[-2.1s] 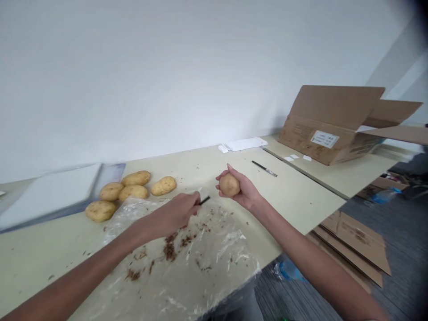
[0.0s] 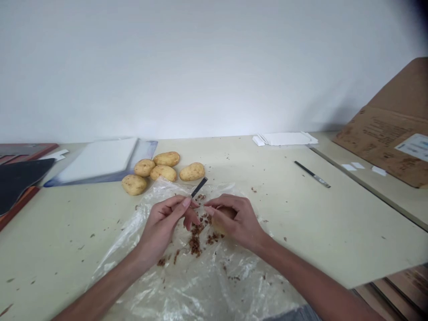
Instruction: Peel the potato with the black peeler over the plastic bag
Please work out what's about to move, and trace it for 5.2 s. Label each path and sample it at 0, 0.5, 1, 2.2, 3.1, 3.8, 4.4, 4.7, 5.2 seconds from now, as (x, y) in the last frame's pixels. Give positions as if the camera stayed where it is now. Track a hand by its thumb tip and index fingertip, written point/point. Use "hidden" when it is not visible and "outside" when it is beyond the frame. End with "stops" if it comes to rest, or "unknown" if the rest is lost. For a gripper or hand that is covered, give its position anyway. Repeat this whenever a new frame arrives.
round brown potato: (222, 221) (218, 230) (220, 225) (206, 237) (212, 230) (173, 222) (138, 236) stops
thin black peeler: (197, 189) (215, 204) (218, 202) (199, 202) (222, 201) (225, 194) (197, 198) (161, 201) (157, 218)
left hand: (192, 199)/(194, 206) (209, 213)/(204, 226) (209, 214)/(203, 217) (202, 213)/(198, 210) (219, 254)/(214, 209) (183, 238)/(181, 202) (149, 247)/(151, 220) (149, 250)/(155, 225) (153, 253)/(157, 221)
right hand: (205, 209)/(204, 208) (206, 207)/(199, 222) (209, 202)/(202, 215) (205, 208)/(200, 200) (218, 194)/(219, 207) (229, 183)/(221, 199) (192, 187)/(196, 206) (157, 195)/(159, 207) (158, 213)/(148, 224)

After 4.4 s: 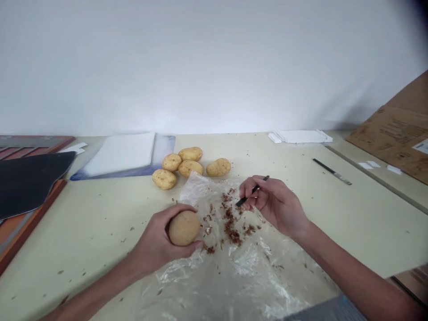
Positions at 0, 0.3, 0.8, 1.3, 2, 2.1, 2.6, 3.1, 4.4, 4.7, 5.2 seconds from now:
thin black peeler: (253, 191) (213, 194) (208, 211) (206, 218) (204, 219) (204, 220) (205, 220) (206, 217) (210, 214) (209, 215) (204, 217)
left hand: (199, 239)/(190, 213) (197, 242)/(195, 218) (202, 244)/(197, 214) (201, 244)/(196, 204) (199, 240)/(194, 208) stops
right hand: (253, 180)/(246, 200) (214, 188)/(207, 200) (208, 206)/(198, 216) (201, 227)/(195, 221) (198, 219)/(196, 230) (199, 220)/(196, 231) (200, 221)/(195, 227) (201, 218)/(198, 224) (204, 212)/(200, 220) (203, 216)/(198, 224) (199, 214)/(196, 226)

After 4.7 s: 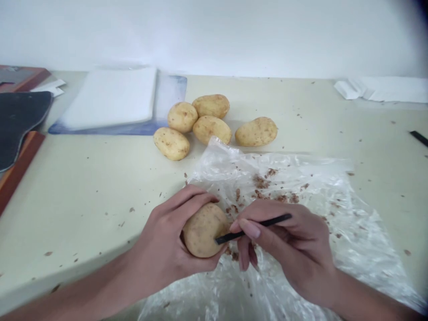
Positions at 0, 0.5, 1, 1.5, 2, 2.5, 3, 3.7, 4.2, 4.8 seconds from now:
thin black peeler: (253, 228) (245, 231) (263, 213) (255, 224) (252, 227) (254, 225) (251, 225) (259, 215) (259, 212) (263, 202)
right hand: (241, 229)/(230, 239) (237, 230)/(226, 241) (252, 208)/(240, 220) (244, 225)/(235, 237) (242, 230)/(230, 241) (244, 224)/(231, 234) (243, 227)/(231, 238) (247, 213)/(233, 221) (248, 209)/(236, 218) (252, 201)/(240, 207)

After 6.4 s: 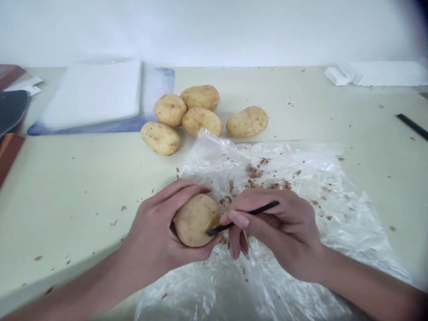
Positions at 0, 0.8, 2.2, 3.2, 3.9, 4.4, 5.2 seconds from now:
round brown potato: (197, 220) (198, 222) (199, 226) stops
thin black peeler: (243, 218) (257, 193) (244, 230) (251, 231) (246, 211) (245, 216) (261, 193)
right hand: (231, 223)/(220, 228) (246, 192)/(238, 197) (231, 234)/(223, 246) (238, 227)/(230, 237) (234, 208)/(225, 223) (234, 216)/(225, 226) (250, 194)/(240, 202)

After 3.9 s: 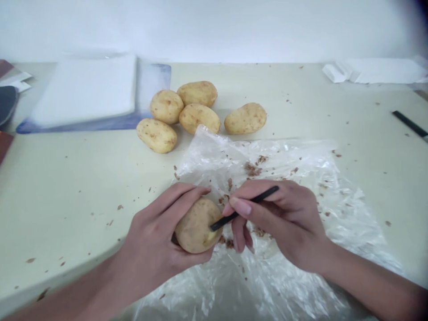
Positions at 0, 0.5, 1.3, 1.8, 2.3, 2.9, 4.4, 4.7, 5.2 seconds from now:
thin black peeler: (245, 208) (244, 213) (260, 190) (260, 199) (260, 204) (255, 217) (249, 225) (257, 236) (254, 249)
right hand: (233, 206)/(224, 221) (233, 213)/(224, 224) (249, 191)/(239, 199) (253, 200)/(242, 208) (248, 203)/(237, 213) (243, 216)/(234, 223) (239, 229)/(228, 237) (234, 233)/(225, 242) (231, 247)/(227, 258)

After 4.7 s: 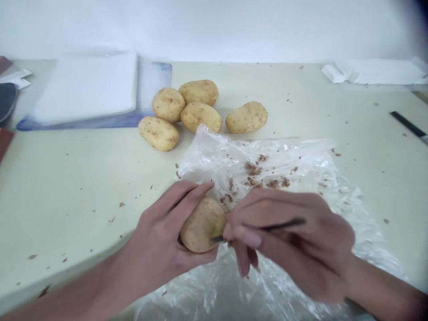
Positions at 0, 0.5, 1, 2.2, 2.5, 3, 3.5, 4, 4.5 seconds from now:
round brown potato: (203, 226) (204, 226) (204, 227) (202, 226) (203, 223) (202, 222) (200, 224) (195, 227) (190, 232)
thin black peeler: (259, 230) (257, 244) (260, 237) (260, 190) (260, 221) (262, 206) (260, 193) (259, 197) (262, 207)
left hand: (216, 231)/(210, 189) (218, 232)/(211, 188) (221, 238)/(212, 190) (211, 229)/(210, 191) (228, 237)/(199, 196) (217, 230)/(207, 196) (213, 231)/(207, 195) (214, 239)/(201, 199) (199, 234)/(188, 200)
right hand: (237, 228)/(228, 236) (234, 241)/(231, 253) (237, 236)/(238, 255) (247, 188)/(238, 200) (247, 225)/(240, 231) (248, 209)/(237, 209) (250, 194)/(239, 202) (251, 200)/(241, 207) (232, 224)/(221, 230)

